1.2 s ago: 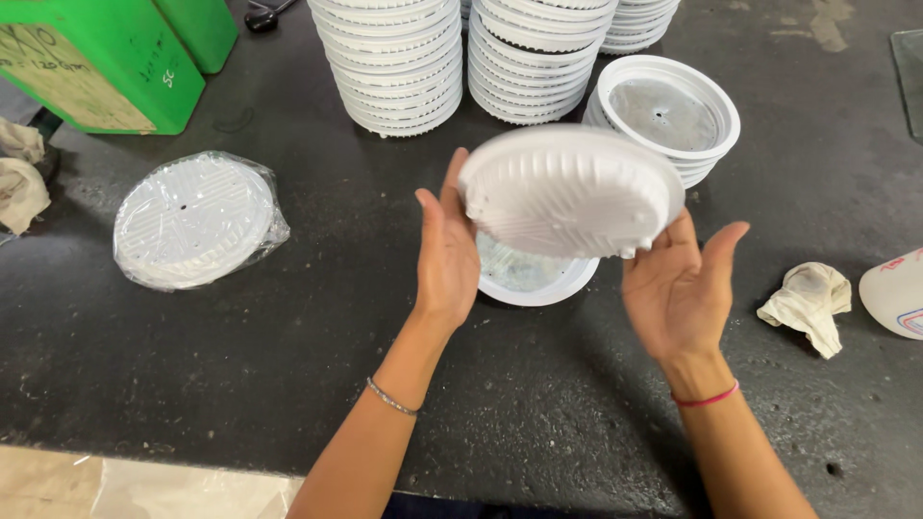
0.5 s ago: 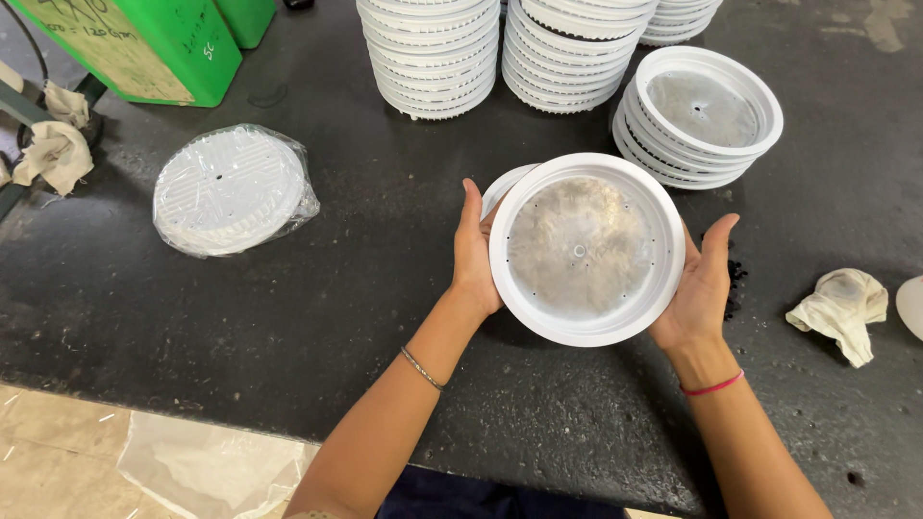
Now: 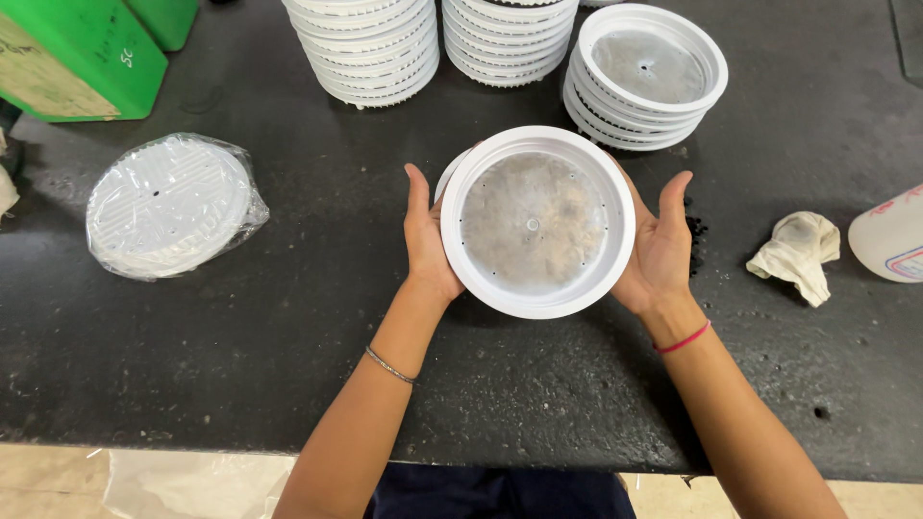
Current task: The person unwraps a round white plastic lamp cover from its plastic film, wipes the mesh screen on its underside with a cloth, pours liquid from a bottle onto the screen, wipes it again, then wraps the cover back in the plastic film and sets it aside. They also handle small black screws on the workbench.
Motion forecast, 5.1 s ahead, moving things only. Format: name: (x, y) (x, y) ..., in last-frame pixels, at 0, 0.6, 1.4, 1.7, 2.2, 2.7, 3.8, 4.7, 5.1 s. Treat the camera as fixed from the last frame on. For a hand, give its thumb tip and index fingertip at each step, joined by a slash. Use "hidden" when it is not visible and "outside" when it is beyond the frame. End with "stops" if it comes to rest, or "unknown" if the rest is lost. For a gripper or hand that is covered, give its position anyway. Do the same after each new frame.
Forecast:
round white lamp cover with metal inner disc: (537, 222) (546, 221) (545, 223) (547, 220) (552, 220) (554, 221) (438, 149) (400, 187) (400, 187)
round white lamp cover with metal inner disc: (453, 176) (453, 176) (453, 176) (453, 176) (453, 176) (453, 176) (516, 211) (530, 190) (542, 195)
left hand: (406, 167)/(485, 161) (414, 161)/(502, 147) (421, 159)/(511, 143) (422, 161)/(510, 145) (418, 165)/(499, 151) (417, 167)/(502, 172) (334, 162)/(384, 133) (425, 170)/(474, 151) (422, 161)/(480, 150)
right hand: (693, 172)/(590, 156) (701, 169)/(601, 157) (699, 171)/(618, 144) (699, 168)/(624, 139) (702, 168)/(617, 139) (710, 168)/(608, 145) (578, 217)/(589, 198) (655, 175)/(572, 174) (681, 168)/(602, 163)

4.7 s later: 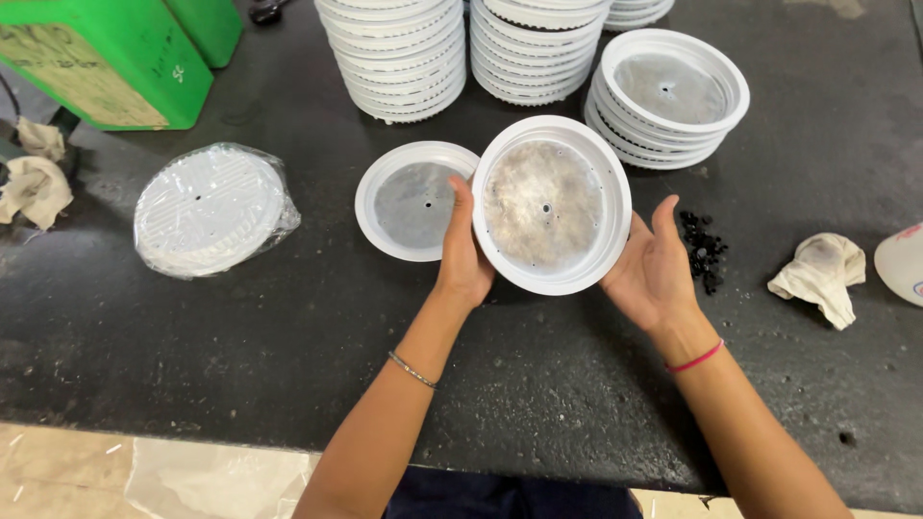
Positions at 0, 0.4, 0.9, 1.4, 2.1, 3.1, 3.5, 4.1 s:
round white lamp cover with metal inner disc: (551, 205) (563, 210) (579, 205) (535, 258) (546, 269) stops
left hand: (450, 183)/(497, 166) (448, 175)/(502, 166) (458, 186)/(503, 153) (448, 177)/(481, 175) (518, 222)/(496, 186) (475, 197)/(485, 189) stops
right hand: (676, 194)/(593, 191) (702, 188)/(623, 181) (733, 187)/(651, 175) (659, 203)/(599, 192) (733, 228)/(733, 213) (727, 247)/(735, 239) (749, 250)/(744, 235) (732, 249)/(732, 230)

